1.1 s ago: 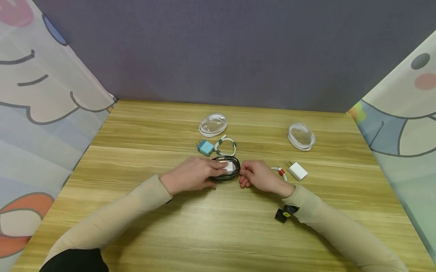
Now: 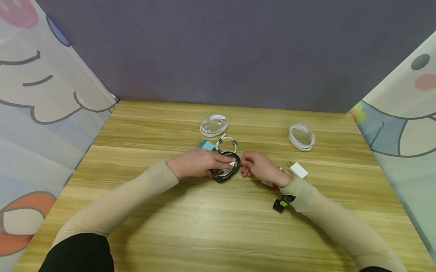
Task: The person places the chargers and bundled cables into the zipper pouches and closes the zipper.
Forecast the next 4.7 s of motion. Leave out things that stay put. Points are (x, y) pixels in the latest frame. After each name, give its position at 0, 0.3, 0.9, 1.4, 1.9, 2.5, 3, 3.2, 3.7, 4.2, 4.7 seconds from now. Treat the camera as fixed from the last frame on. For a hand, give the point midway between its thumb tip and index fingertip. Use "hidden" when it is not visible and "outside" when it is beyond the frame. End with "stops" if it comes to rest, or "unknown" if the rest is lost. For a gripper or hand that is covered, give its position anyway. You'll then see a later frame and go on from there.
right hand: (242, 167) (244, 171) (241, 179) (242, 170) (241, 164) (245, 171) (244, 181) (243, 182) (244, 175) (243, 167) (246, 170)

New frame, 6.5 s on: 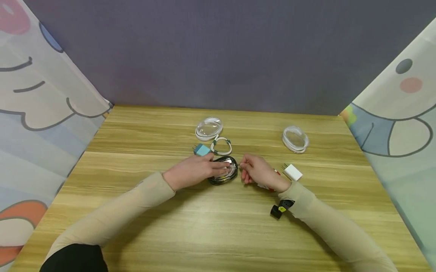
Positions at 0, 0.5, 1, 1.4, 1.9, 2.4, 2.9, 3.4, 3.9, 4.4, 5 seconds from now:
black-rimmed clear zipper pouch: (222, 170) (222, 171) (222, 171) (222, 171) (216, 173) (197, 172) (178, 163) (168, 158) (164, 152) (167, 153) (167, 153)
left hand: (218, 173) (216, 172) (215, 170) (216, 171) (210, 182) (195, 183) (173, 173) (160, 166) (157, 160) (176, 144) (201, 130)
right hand: (240, 169) (242, 173) (240, 181) (239, 180) (240, 174) (242, 171) (243, 170) (245, 167) (247, 166) (246, 157) (239, 143)

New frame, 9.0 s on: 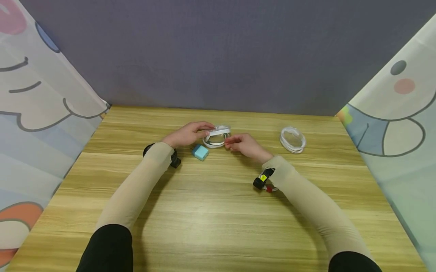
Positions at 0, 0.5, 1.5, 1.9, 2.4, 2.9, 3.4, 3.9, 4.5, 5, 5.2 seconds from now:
light blue charger: (200, 153) (200, 153) (200, 153) (200, 153) (199, 159) (197, 159) (201, 159) (209, 151) (217, 141) stops
right hand: (227, 145) (227, 146) (215, 145) (204, 149) (199, 155) (197, 160) (201, 160) (209, 151) (218, 142) stops

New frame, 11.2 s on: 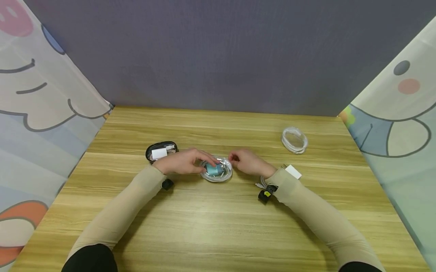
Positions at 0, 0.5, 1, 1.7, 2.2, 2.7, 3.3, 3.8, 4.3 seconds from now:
light blue charger: (214, 170) (214, 169) (214, 168) (217, 166) (217, 166) (218, 165) (219, 163) (219, 165) hidden
right hand: (229, 165) (230, 166) (230, 164) (234, 162) (236, 169) (234, 176) (235, 163) (233, 160) (235, 164)

